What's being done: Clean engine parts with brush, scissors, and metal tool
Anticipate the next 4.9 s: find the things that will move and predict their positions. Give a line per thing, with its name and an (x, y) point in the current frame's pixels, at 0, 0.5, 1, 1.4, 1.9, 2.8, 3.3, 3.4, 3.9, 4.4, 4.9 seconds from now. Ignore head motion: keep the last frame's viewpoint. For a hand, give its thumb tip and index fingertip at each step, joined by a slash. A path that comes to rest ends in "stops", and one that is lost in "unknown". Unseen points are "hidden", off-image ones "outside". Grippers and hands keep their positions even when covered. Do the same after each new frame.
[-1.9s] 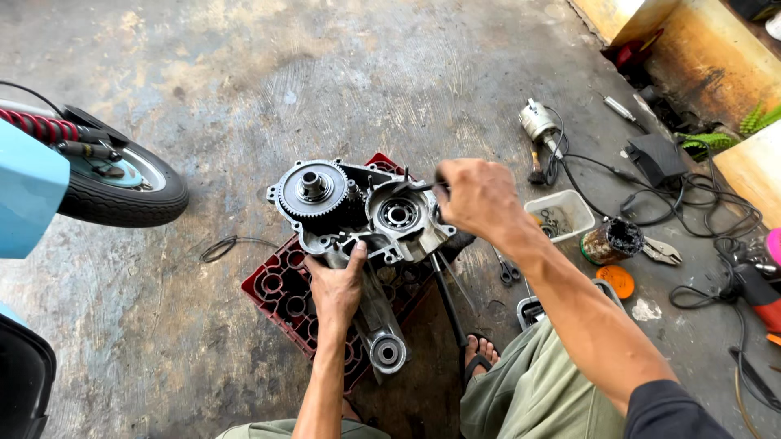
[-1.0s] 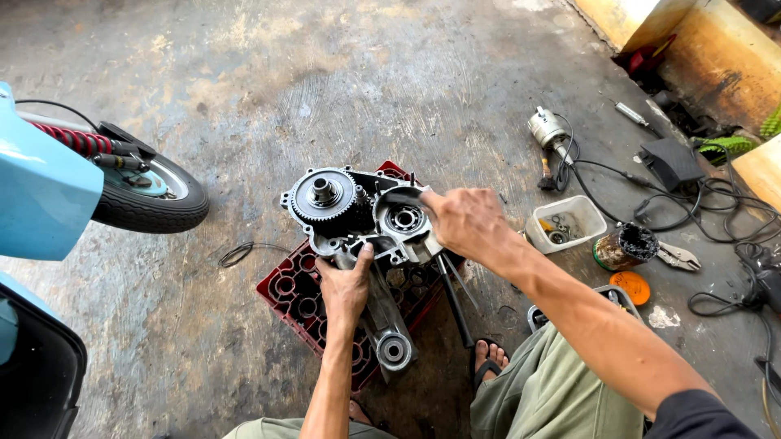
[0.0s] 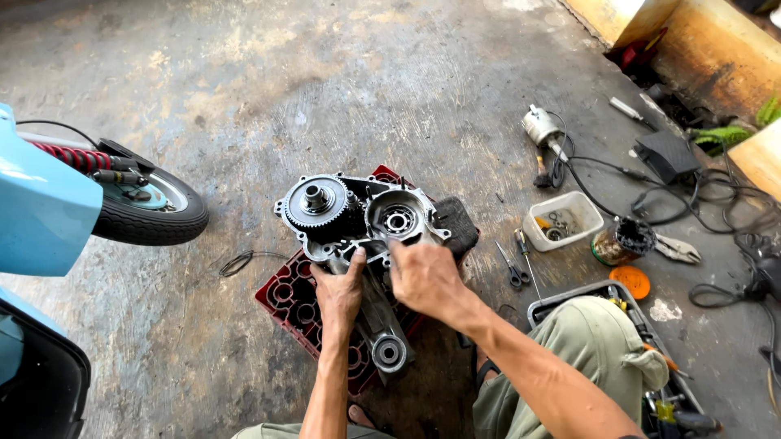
black-handled brush: (405, 238) (402, 252) (422, 245) (423, 246) (457, 258) (439, 259) (457, 255) (468, 244) (466, 251) (449, 251) (459, 269)
right hand: (395, 268)/(391, 252) (409, 258)/(398, 245) (428, 247)/(412, 237) (428, 254)/(415, 247) (465, 264)/(450, 257) (449, 262)/(447, 265) (458, 264)/(455, 253) (465, 251)/(460, 242) (461, 256)/(459, 252) (462, 269)/(455, 259) (468, 286)/(462, 277)

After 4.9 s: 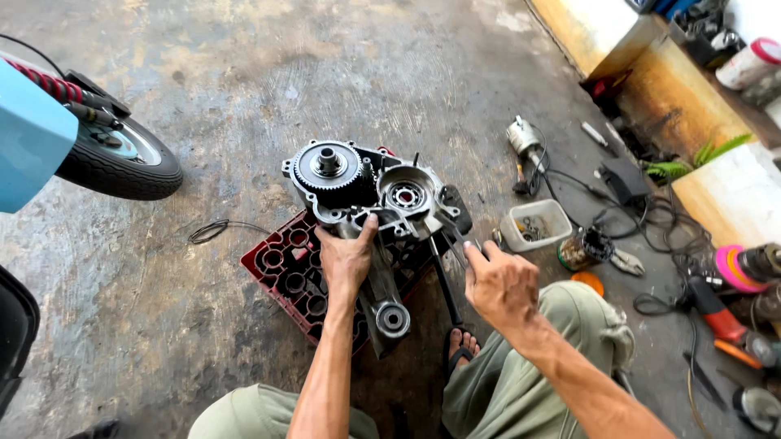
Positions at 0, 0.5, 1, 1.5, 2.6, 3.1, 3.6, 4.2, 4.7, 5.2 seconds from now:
black-handled brush: (465, 246) (469, 250) (454, 236) (449, 235) (434, 246) (435, 251) (444, 240) (430, 235) (431, 243) (435, 244)
right hand: (473, 263)/(467, 254) (469, 260)/(469, 256) (454, 246)/(454, 246) (451, 254)/(454, 253) (439, 274)/(438, 270) (443, 278)/(448, 274) (446, 261)/(429, 227) (434, 254)/(426, 241) (438, 267)/(429, 255) (434, 268)/(427, 254)

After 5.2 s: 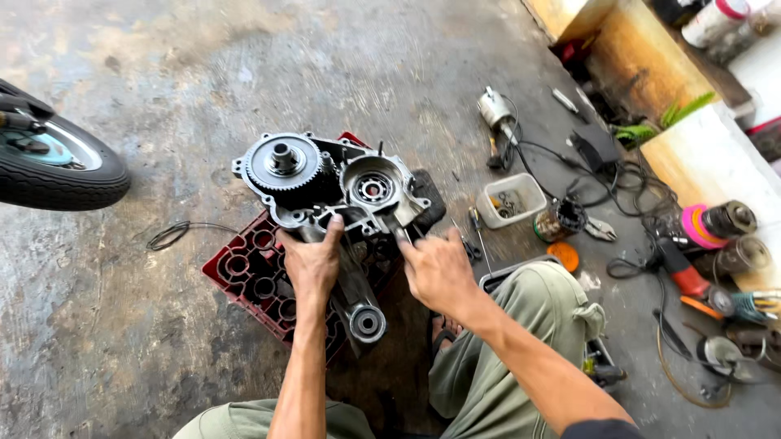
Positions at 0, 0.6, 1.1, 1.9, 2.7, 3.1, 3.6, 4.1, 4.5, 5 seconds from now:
black-handled brush: (406, 237) (401, 218) (396, 218) (402, 234) (396, 223) (414, 242) (423, 206) (415, 206) (429, 221) (448, 154)
right hand: (407, 263)/(399, 248) (399, 231)/(393, 222) (398, 236)/(394, 229) (411, 260)/(403, 250) (401, 244)/(393, 222) (424, 259)/(419, 250) (427, 229)/(425, 222) (416, 223)/(411, 208) (434, 244)/(427, 233) (440, 163)/(436, 161)

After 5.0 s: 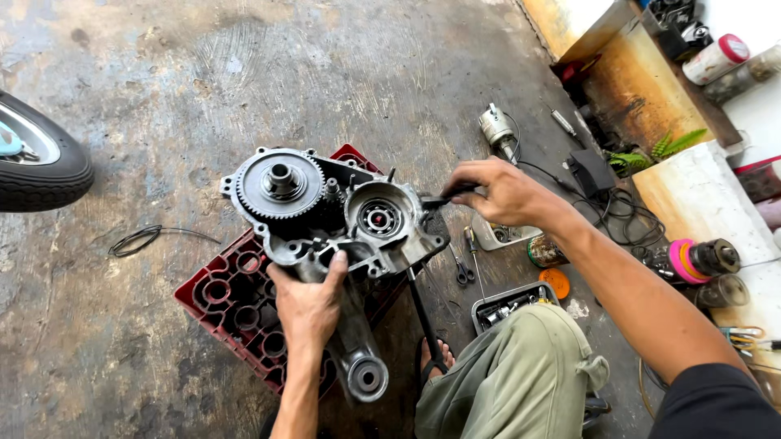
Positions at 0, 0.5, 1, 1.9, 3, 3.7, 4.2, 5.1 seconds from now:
black-handled brush: (461, 190) (437, 194) (432, 168) (436, 193) (433, 169) (437, 162) (437, 165) (433, 158)
right hand: (451, 199)/(448, 197) (440, 204)/(433, 212) (443, 172)/(435, 186) (460, 198)/(438, 210) (442, 175)/(434, 187) (436, 174)/(434, 185) (443, 179)/(436, 185) (422, 169)/(426, 171)

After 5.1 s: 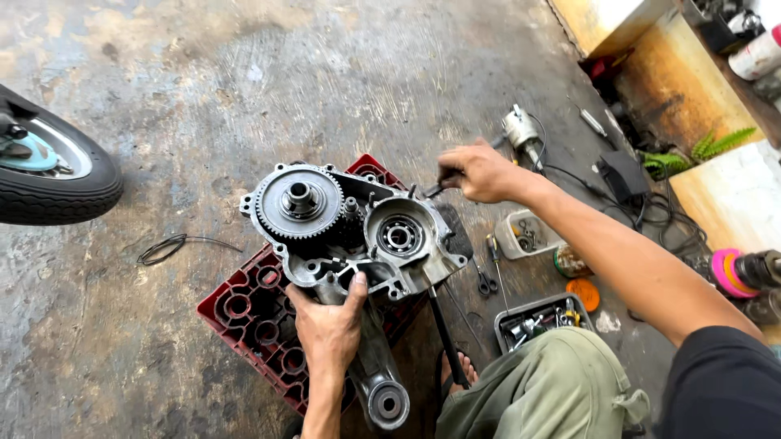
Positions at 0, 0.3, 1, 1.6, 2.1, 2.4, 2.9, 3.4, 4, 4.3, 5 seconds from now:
black-handled brush: (459, 173) (421, 149) (404, 155) (411, 152) (439, 202) (429, 216) (424, 205) (425, 202) (424, 199) (420, 185) (422, 177)
right hand: (446, 184)/(451, 187) (411, 161)/(411, 161) (401, 186)/(398, 189) (394, 179)/(400, 174) (404, 207)/(389, 206) (400, 226)/(389, 223) (409, 215)/(397, 212) (399, 210)/(401, 214) (410, 213)/(393, 223) (414, 217)/(389, 225) (417, 200)/(386, 196)

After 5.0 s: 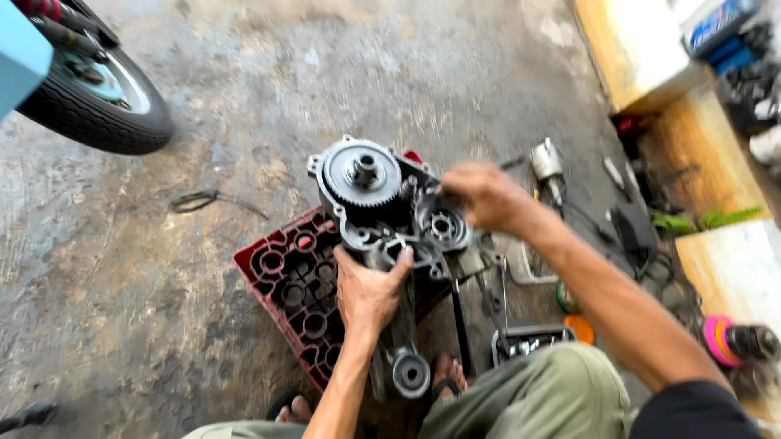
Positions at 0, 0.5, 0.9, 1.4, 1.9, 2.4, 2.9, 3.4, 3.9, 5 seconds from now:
black-handled brush: (473, 180) (468, 207) (483, 192) (461, 191) (452, 202) (458, 200) (464, 201) (467, 187) (448, 200) (440, 202)
left hand: (409, 251)/(353, 248) (410, 256)/(355, 253) (412, 253)/(352, 249) (430, 275)/(358, 248) stops
right hand: (463, 201)/(437, 191) (448, 223)/(431, 223) (483, 202)/(468, 208) (454, 210)/(447, 219) (448, 220)/(435, 229) (458, 218)/(442, 224) (452, 216)/(452, 226) (462, 203)/(448, 207) (433, 213)/(422, 221) (443, 208)/(445, 208)

